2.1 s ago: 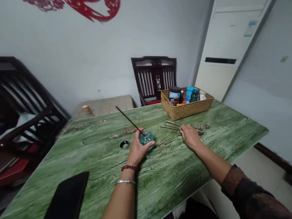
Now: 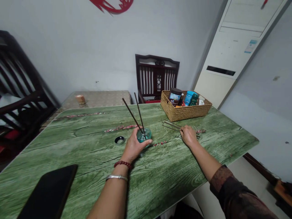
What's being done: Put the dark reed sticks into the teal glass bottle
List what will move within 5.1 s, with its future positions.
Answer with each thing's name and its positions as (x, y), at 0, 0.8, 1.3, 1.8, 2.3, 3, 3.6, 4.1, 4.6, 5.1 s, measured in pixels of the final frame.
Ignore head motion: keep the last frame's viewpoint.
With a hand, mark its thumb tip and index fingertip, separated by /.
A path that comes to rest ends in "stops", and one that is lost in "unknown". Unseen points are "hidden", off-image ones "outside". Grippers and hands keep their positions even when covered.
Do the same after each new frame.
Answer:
dark reed stick: hidden (163, 100) (140, 117) (145, 117) stops
dark reed stick: hidden hidden hidden hidden hidden (175, 127) (146, 114) (137, 115) stops
right hand: (181, 132)/(181, 132) (162, 105)/(164, 105) (145, 119)/(146, 118) (171, 124)/(169, 124) (183, 131)/(182, 131) (180, 131)/(179, 132) (149, 110)/(152, 110) (153, 121)/(152, 121) (184, 130)/(181, 128) (180, 133)/(180, 133)

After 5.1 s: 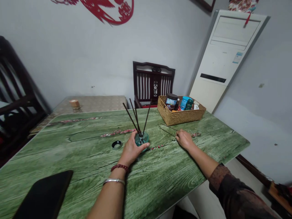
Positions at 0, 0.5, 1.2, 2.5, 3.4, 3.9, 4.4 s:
teal glass bottle: (142, 140) (143, 140) (143, 139) (142, 140) (143, 140) (142, 136) (142, 132)
dark reed stick: (172, 134) (169, 112) (143, 117) hidden hidden hidden hidden
dark reed stick: hidden hidden (179, 133) (172, 131) (145, 117) hidden hidden
right hand: (177, 137)/(177, 137) (167, 114)/(169, 114) (142, 127)/(142, 125) (178, 133)/(178, 134) (143, 124)/(145, 124) (158, 138)/(155, 136) (155, 140)/(154, 137)

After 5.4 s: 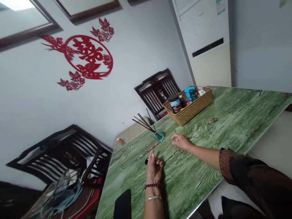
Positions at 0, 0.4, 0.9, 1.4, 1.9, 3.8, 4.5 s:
teal glass bottle: (159, 137) (159, 137) (159, 137) (158, 136) (165, 149) (170, 150) (167, 151)
black and silver ring cap: (146, 161) (146, 161) (146, 161) (146, 161) (146, 161) hidden (162, 148)
left hand: (154, 152)/(153, 150) (152, 151)/(144, 142) (154, 151)/(148, 145) (161, 132)/(151, 130) (169, 146)/(163, 142) unknown
right hand: (174, 144)/(172, 142) (164, 135)/(158, 126) (170, 141)/(166, 132) (167, 134)/(166, 133) (158, 146)/(159, 131) (175, 159)/(168, 143) (168, 162)/(164, 146)

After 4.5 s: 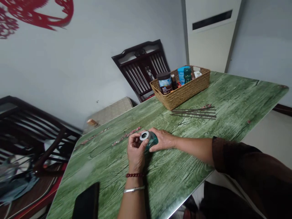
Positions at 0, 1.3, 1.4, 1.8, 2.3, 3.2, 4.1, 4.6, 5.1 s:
teal glass bottle: (150, 139) (150, 141) (150, 141) (149, 140) (150, 140) (150, 140) (143, 139) (143, 142) (143, 142)
black and silver ring cap: (144, 136) (146, 136) (146, 136) (146, 136) (147, 137) (146, 136) (138, 134) stops
left hand: (148, 139)/(140, 136) (146, 140)/(140, 130) (148, 140)/(139, 131) (147, 140)/(137, 129) (148, 142)/(138, 128) (150, 140)/(141, 132) (146, 141)/(138, 129) (119, 148)/(124, 154) (136, 157)/(132, 166)
right hand: (150, 152)/(147, 134) (150, 152)/(147, 134) (150, 152)/(147, 134) (150, 152)/(147, 134) (150, 152)/(148, 134) (150, 151)/(148, 134) (152, 137)/(152, 129) (156, 120)/(166, 126) (156, 142)/(168, 143)

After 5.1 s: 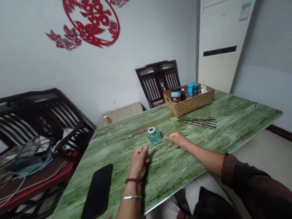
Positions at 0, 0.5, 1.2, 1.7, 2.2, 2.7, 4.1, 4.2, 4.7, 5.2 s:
black and silver ring cap: (151, 130) (151, 130) (153, 130) (152, 130) (152, 130) (152, 131) (133, 137) (132, 140) (133, 142) (133, 144)
left hand: (148, 145)/(142, 153) (143, 134)/(136, 134) (155, 133)/(152, 125) (143, 131)/(145, 124) (147, 132)/(145, 124) (153, 135)/(146, 124) (139, 137)/(131, 135) (140, 140)/(134, 138) (140, 133)/(136, 130) (162, 135)/(155, 128)
right hand: (164, 137)/(173, 141) (159, 136)/(164, 133) (153, 143)/(154, 130) (153, 145)/(153, 131) (153, 145)/(153, 131) (153, 145)/(153, 131) (153, 147)/(152, 132) (153, 147)/(152, 133) (153, 147)/(152, 132) (165, 133)/(162, 127)

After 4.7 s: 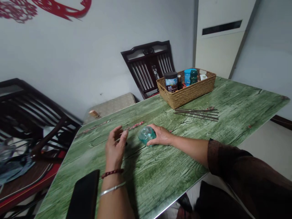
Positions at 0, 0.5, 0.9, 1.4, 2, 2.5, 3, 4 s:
teal glass bottle: (147, 136) (151, 132) (157, 132) stops
dark reed stick: hidden hidden hidden hidden (152, 92) (131, 116) (129, 115) (129, 115)
left hand: (128, 132)/(124, 128) (157, 132)/(148, 124) (164, 136)/(156, 124) (163, 135)/(156, 124) (165, 137)/(156, 124) stops
right hand: (146, 146)/(145, 129) (160, 129)/(157, 123) (197, 112)/(196, 110) (198, 110)/(197, 110) (166, 95)/(169, 95) (152, 117)/(153, 116) (196, 115)/(195, 115) (169, 101)/(171, 100)

